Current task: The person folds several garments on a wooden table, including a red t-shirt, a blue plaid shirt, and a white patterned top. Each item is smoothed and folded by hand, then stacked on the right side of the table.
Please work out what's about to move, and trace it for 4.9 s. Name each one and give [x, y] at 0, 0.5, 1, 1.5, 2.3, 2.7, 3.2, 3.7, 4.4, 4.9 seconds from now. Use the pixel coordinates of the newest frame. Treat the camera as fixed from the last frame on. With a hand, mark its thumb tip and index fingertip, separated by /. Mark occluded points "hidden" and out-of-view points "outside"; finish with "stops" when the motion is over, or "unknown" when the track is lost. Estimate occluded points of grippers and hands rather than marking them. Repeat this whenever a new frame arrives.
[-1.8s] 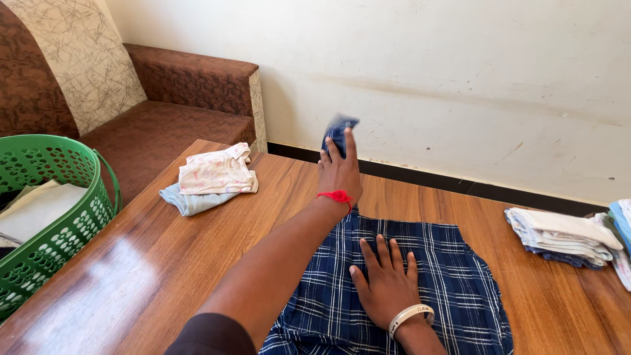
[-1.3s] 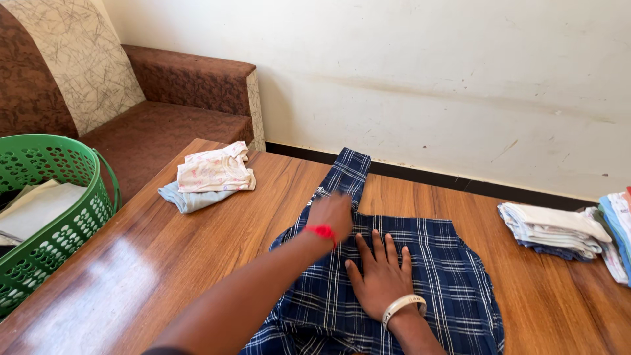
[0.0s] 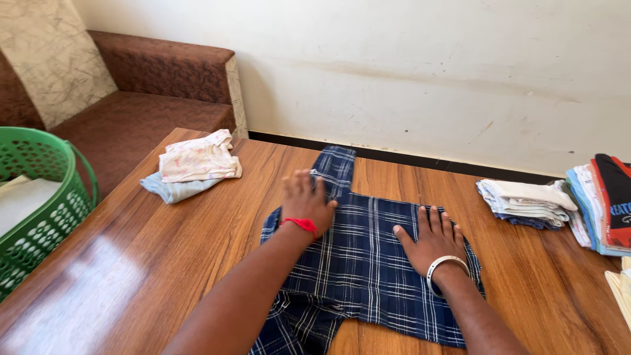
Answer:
blue plaid shirt: [367, 254] [367, 254] [367, 254] [367, 254] [365, 244] stops
left hand: [335, 199]/[319, 172] [368, 250]/[348, 212] [364, 237]/[346, 202] [346, 227]/[331, 243] [349, 282]/[343, 236] [343, 322]/[329, 229] [381, 232]/[362, 197] [378, 260]/[349, 210] [376, 266]/[340, 218] [362, 226]/[330, 185]
right hand: [398, 229]/[424, 208] [409, 208]/[437, 192] [388, 238]/[410, 214] [378, 247]/[386, 234] [356, 268]/[351, 275] [346, 246]/[365, 220] [409, 251]/[434, 226] [404, 233]/[436, 259] [410, 227]/[432, 207] [408, 227]/[441, 209]

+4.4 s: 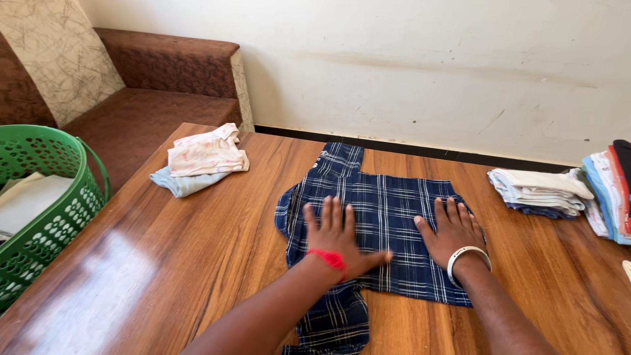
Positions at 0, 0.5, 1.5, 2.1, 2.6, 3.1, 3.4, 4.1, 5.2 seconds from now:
blue plaid shirt: [375, 234] [375, 234] [375, 234] [360, 208] [348, 189] [335, 195] [356, 237] [365, 240] [376, 235]
left hand: [385, 256]/[348, 210] [370, 217]/[337, 177] [367, 217]/[335, 178] [366, 216]/[335, 177] [364, 213]/[334, 176] [365, 214]/[334, 175] [350, 233]/[334, 194] [315, 214]/[311, 207] [360, 203]/[345, 172]
right hand: [419, 218]/[441, 197] [417, 217]/[450, 199] [405, 189]/[436, 177] [341, 165]/[356, 167] [342, 105]/[338, 110] [335, 139]/[336, 130] [340, 210]/[342, 204] [322, 273]/[330, 246] [302, 262]/[318, 222]

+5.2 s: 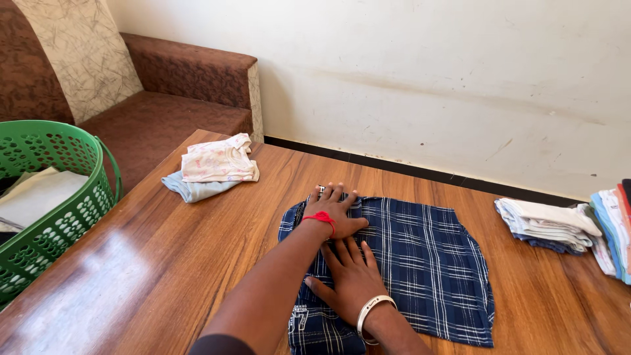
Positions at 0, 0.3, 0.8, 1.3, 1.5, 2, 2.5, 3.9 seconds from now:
left hand: [367, 223]/[354, 190] [345, 197]/[338, 199] [355, 234]/[345, 201] [371, 246]/[346, 200] [369, 245]/[345, 201] [370, 247]/[345, 202] [371, 242]/[347, 198] [369, 249]/[358, 211]
right hand: [306, 278]/[325, 238] [309, 275]/[328, 235] [341, 209]/[343, 194] [422, 222]/[452, 205] [390, 210]/[419, 191] [414, 232]/[441, 212] [357, 249]/[375, 224] [367, 247]/[389, 225]

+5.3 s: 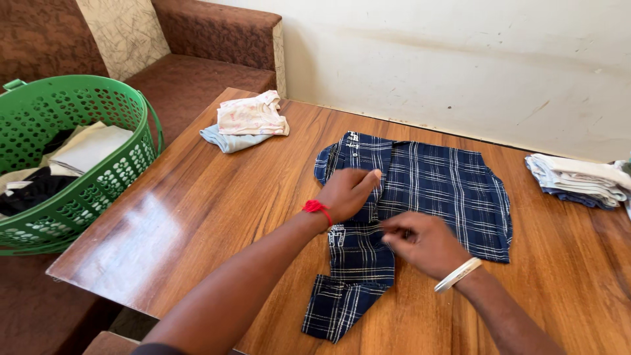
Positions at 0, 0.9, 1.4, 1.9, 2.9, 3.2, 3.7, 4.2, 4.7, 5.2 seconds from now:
blue plaid shirt: [409, 197] [396, 192] [398, 188] [403, 184] [413, 189] stops
left hand: [376, 173]/[372, 188] [350, 176]/[361, 219] [339, 166]/[358, 170] [343, 205]/[327, 176] [379, 178]/[369, 167] [389, 168]/[375, 142] [404, 143]/[382, 121] [372, 181]/[376, 163] [377, 188]/[370, 163] [377, 189]/[368, 165]
right hand: [385, 241]/[383, 229] [337, 307]/[335, 286] [382, 142]/[376, 141] [371, 147]/[378, 140] [346, 219]/[345, 190] [334, 211]/[345, 177] [331, 211]/[349, 177] [350, 212]/[372, 174] [452, 208]/[487, 195] [413, 183]/[438, 166]

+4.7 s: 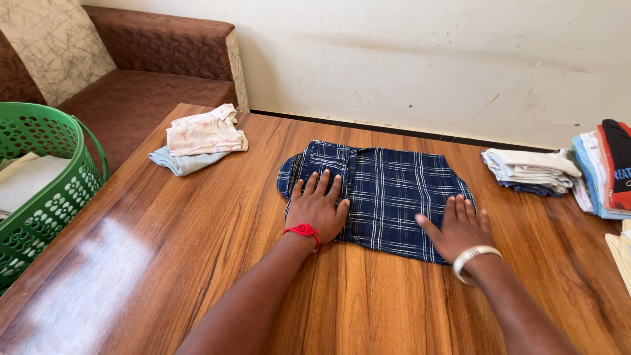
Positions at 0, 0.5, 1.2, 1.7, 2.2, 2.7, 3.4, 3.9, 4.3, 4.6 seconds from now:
left hand: [344, 201]/[336, 175] [344, 202]/[334, 177] [359, 179]/[347, 156] [360, 181]/[347, 158] [361, 180]/[348, 156] [362, 181]/[347, 156] [359, 182]/[345, 156] [333, 186]/[339, 185] [328, 234]/[334, 202] [323, 258]/[334, 198]
right hand: [420, 213]/[452, 196] [380, 192]/[403, 171] [414, 194]/[440, 177] [358, 172]/[375, 154] [369, 163]/[397, 143] [430, 182]/[457, 165] [412, 202]/[436, 178] [388, 207]/[398, 184] [329, 243]/[335, 199] [328, 262]/[340, 200]

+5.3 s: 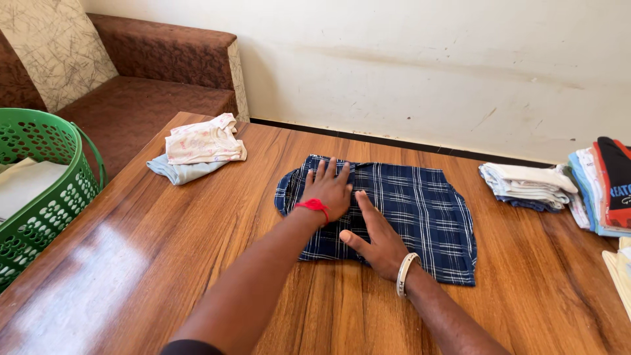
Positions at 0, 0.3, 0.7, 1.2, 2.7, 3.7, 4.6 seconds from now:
left hand: [351, 185]/[346, 161] [349, 195]/[342, 170] [346, 193]/[340, 172] [323, 166]/[328, 158] [356, 186]/[345, 167] [364, 198]/[341, 171] [367, 218]/[340, 171]
right hand: [345, 235]/[361, 194] [349, 198]/[361, 177] [409, 193]/[434, 175] [428, 182]/[431, 157] [448, 226]/[446, 223] [395, 194]/[427, 179] [401, 210]/[429, 192]

